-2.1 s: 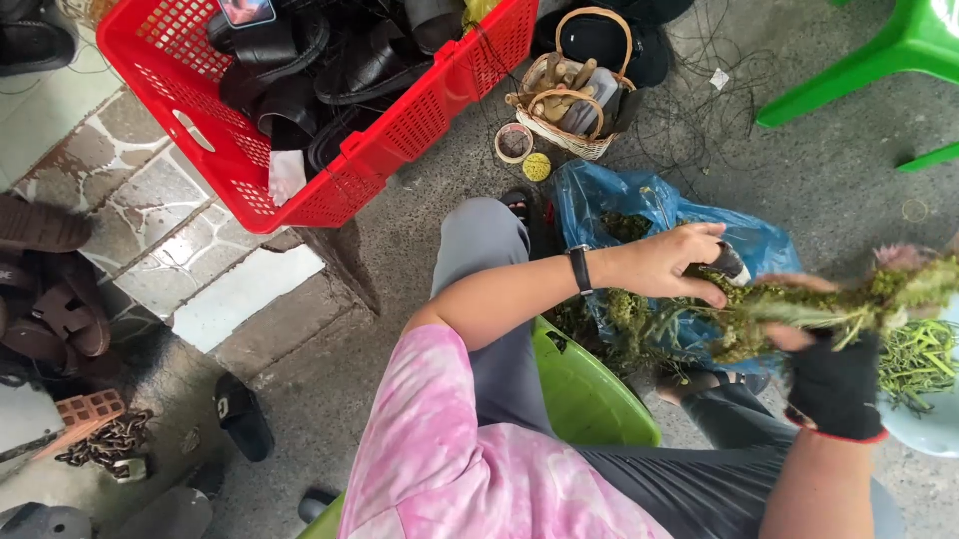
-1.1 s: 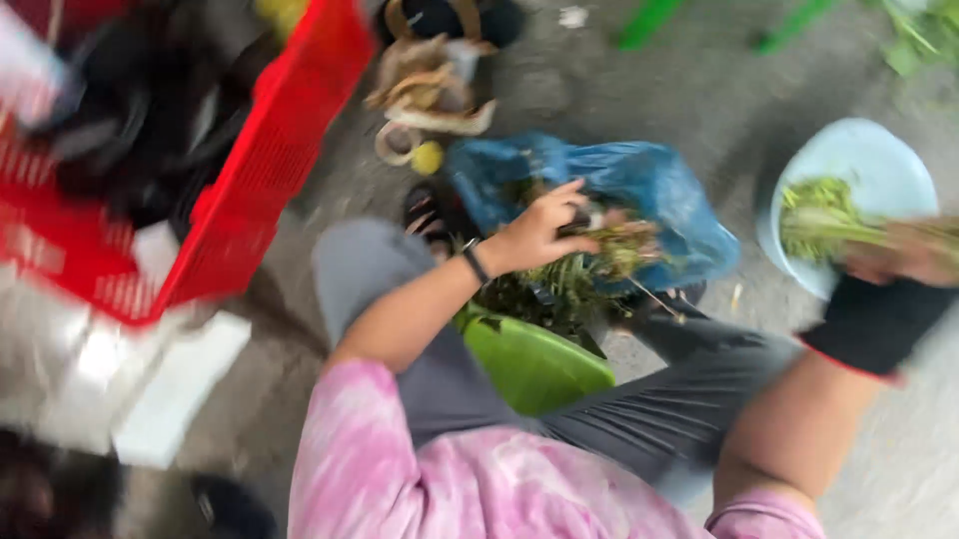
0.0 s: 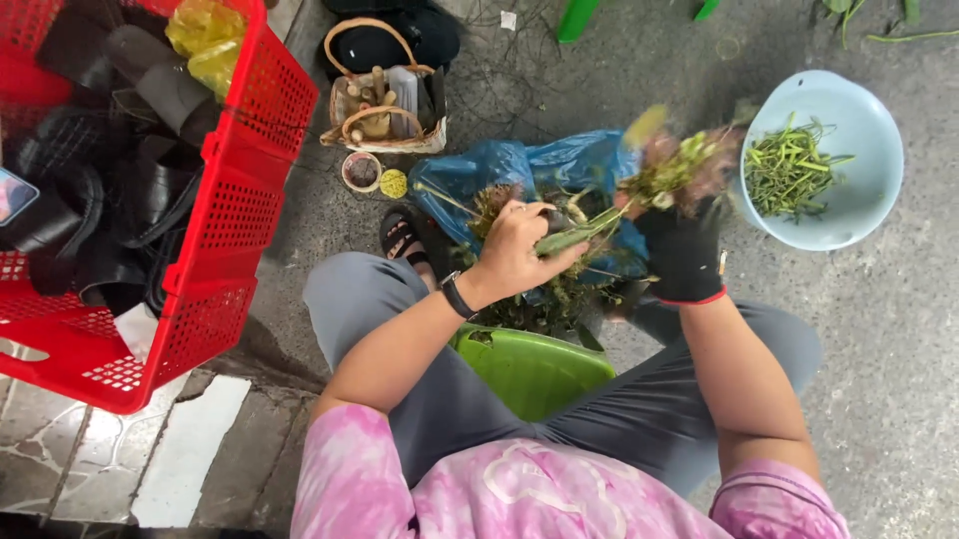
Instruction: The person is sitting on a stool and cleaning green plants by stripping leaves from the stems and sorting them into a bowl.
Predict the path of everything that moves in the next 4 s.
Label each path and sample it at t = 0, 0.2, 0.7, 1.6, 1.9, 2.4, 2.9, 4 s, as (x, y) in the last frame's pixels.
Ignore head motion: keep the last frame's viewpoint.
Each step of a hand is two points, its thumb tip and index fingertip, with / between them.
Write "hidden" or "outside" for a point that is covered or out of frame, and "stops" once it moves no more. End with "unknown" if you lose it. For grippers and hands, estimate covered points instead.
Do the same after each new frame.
leafy green plant stems: (629, 202) (580, 229) (573, 239) (582, 261) (582, 259) (516, 179) (556, 195) (589, 211)
left hand: (575, 245)/(550, 247) (577, 243)/(545, 245) (574, 251)/(546, 251) (575, 273)/(559, 265) (569, 270)/(564, 251) (494, 172)/(463, 187) (555, 241)/(554, 173) (554, 241)/(545, 221)
right hand: (640, 200)/(702, 141) (638, 220)/(669, 160) (603, 248)/(588, 224) (573, 258)/(569, 234) (595, 251)/(593, 228) (622, 292)/(640, 285) (587, 196)/(575, 208) (567, 244)/(583, 236)

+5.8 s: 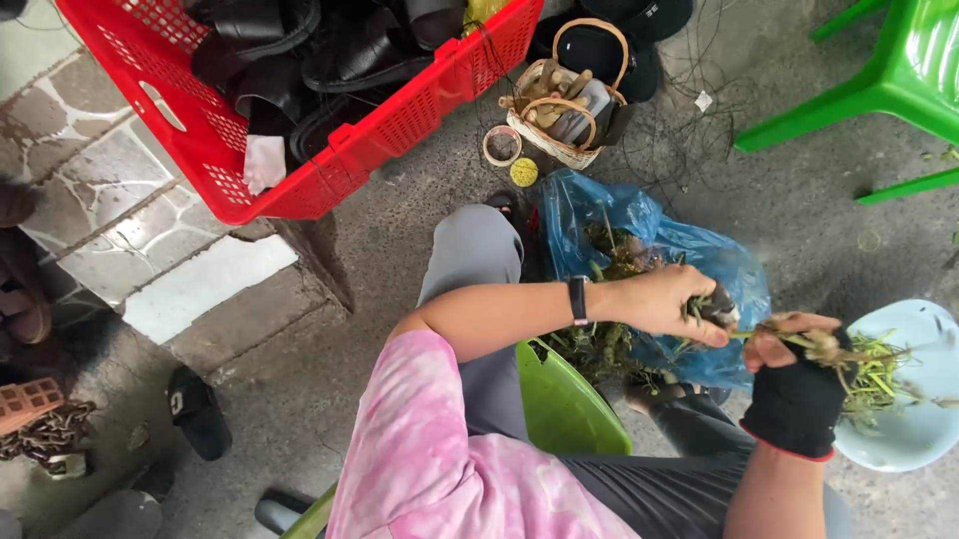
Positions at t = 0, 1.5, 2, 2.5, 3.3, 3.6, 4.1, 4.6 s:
leafy green plant stems: (757, 331) (752, 308) (738, 317) (729, 282) (733, 307) (726, 316) (739, 328) (749, 327)
left hand: (725, 342)/(715, 328) (704, 311)/(686, 298) (695, 306)/(674, 297) (715, 297)/(674, 282) (695, 311)/(697, 309) (704, 315)/(703, 322) (694, 325)/(696, 319) (696, 325)/(696, 318)
right hand: (773, 350)/(781, 351) (833, 342)/(844, 335) (891, 357)/(907, 359) unknown

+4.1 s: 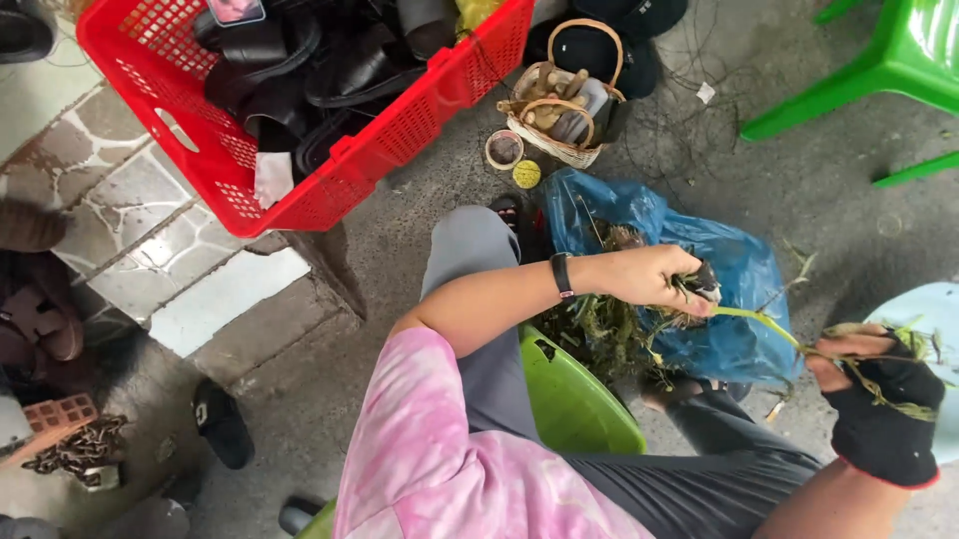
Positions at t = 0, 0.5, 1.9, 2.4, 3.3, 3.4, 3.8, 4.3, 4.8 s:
left hand: (704, 313)/(707, 308) (706, 313)/(706, 307) (688, 312)/(682, 320) (714, 303)/(694, 318) (712, 317)/(703, 328) (712, 320)/(700, 330) (716, 333)/(704, 340) (698, 326)/(691, 316) (700, 314)/(692, 304)
right hand: (809, 356)/(828, 344) (850, 347)/(832, 335) (801, 350)/(818, 341) (862, 378)/(908, 311) (755, 332)/(781, 315) (735, 330)/(753, 318) (744, 336)/(754, 317) (779, 332)/(778, 323) (801, 331)/(830, 313)

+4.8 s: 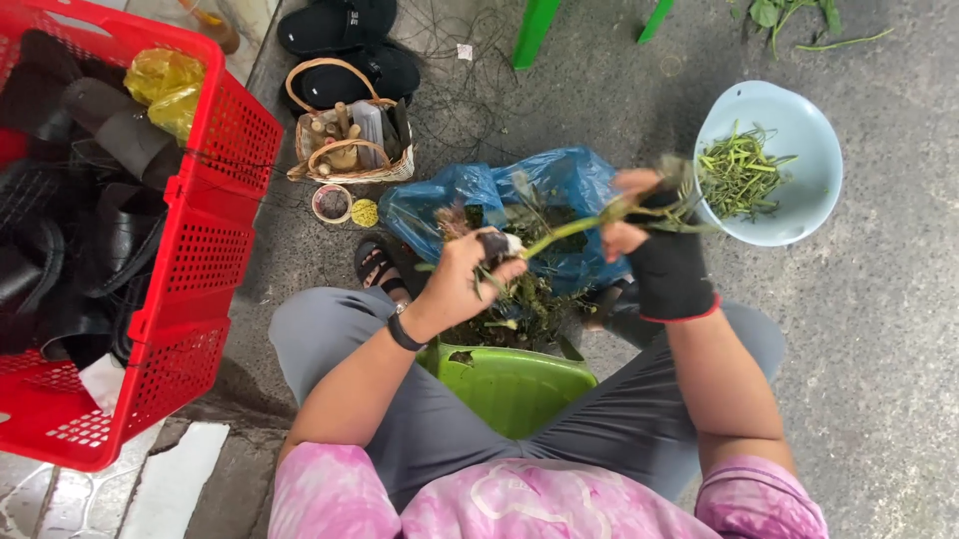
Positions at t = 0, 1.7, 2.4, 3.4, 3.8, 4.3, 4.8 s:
leafy green plant stems: (554, 235) (547, 249) (539, 241) (506, 246) (531, 264) (516, 271) (508, 232)
left hand: (527, 262)/(518, 256) (562, 263)/(551, 257) (553, 251)/(525, 252) (512, 248)/(508, 235) (541, 283)/(539, 265) (533, 276)/(522, 256) (498, 213)/(492, 195)
right hand: (606, 224)/(619, 193) (715, 146)/(687, 139) (584, 228)/(570, 217) (560, 337)/(542, 308) (542, 270)/(543, 264) (539, 263)/(532, 260) (602, 258)/(601, 226)

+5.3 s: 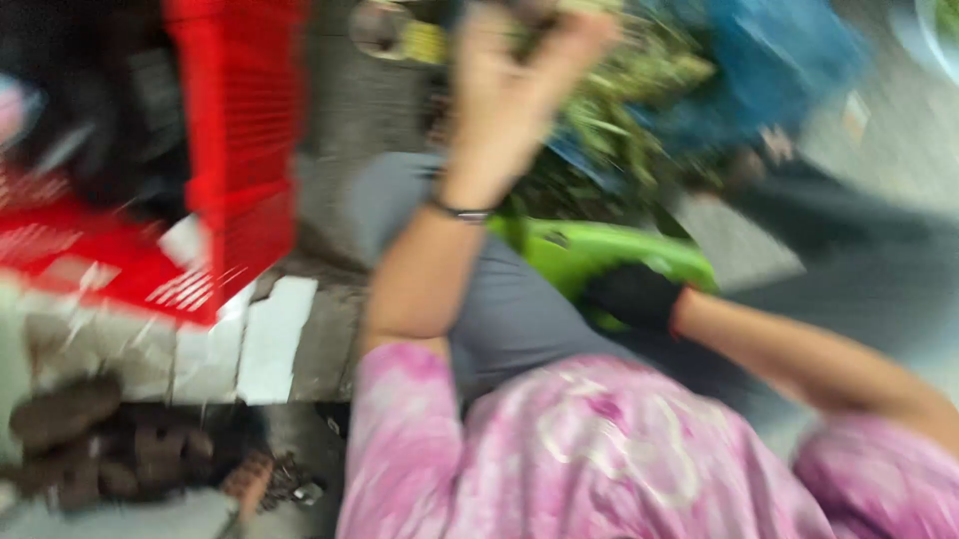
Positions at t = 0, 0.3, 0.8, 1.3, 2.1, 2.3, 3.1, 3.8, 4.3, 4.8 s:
leafy green plant stems: (614, 75) (588, 75) (592, 72) (610, 92) (714, 94) (718, 90) (692, 135) (705, 120) (655, 103) (688, 135)
left hand: (602, 25)/(592, 25) (610, 21)/outside (628, 16)/outside (568, 11)/outside (707, 139)/(698, 41) (707, 125)/(716, 75) (665, 123)/(671, 116) (682, 134)/(681, 104) (620, 104)/(630, 99) (651, 132)/(655, 117)
right hand: (601, 305)/(581, 297) (604, 290)/(608, 281) (644, 198)/(631, 148) (671, 145)/(674, 153) (655, 137)/(670, 138) (637, 135)/(659, 137) (758, 75)/(747, 66) (776, 87)/(780, 68) (892, 13)/outside (771, 92)/(770, 79)

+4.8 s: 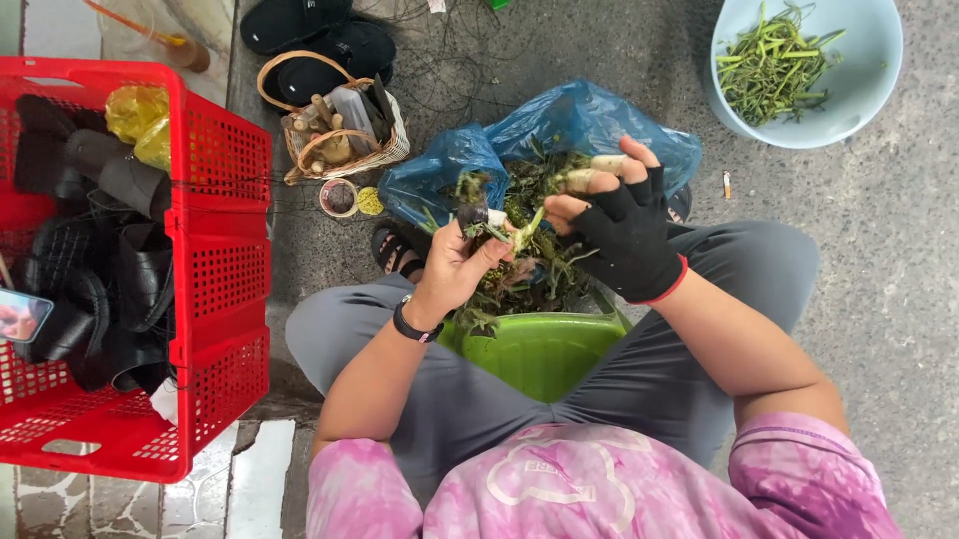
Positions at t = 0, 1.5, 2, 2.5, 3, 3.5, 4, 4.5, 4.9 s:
leafy green plant stems: (521, 240) (511, 244) (508, 248) (518, 255) (518, 256) (519, 236) (490, 198) (525, 197) (473, 198)
left hand: (506, 241)/(507, 230) (507, 233)/(504, 240) (498, 243)/(499, 236) (491, 255)/(496, 246) (508, 256)/(510, 253) (503, 244)/(498, 234) (486, 191)/(460, 210) (518, 214)/(485, 211) (462, 193)/(444, 196)
right hand: (551, 205)/(542, 199) (528, 258)/(534, 244) (521, 266)/(533, 249) (530, 278)/(551, 261) (546, 277)/(544, 255) (541, 246)/(547, 217) (563, 293)/(551, 251) (575, 193)/(568, 183) (599, 195)/(594, 189)

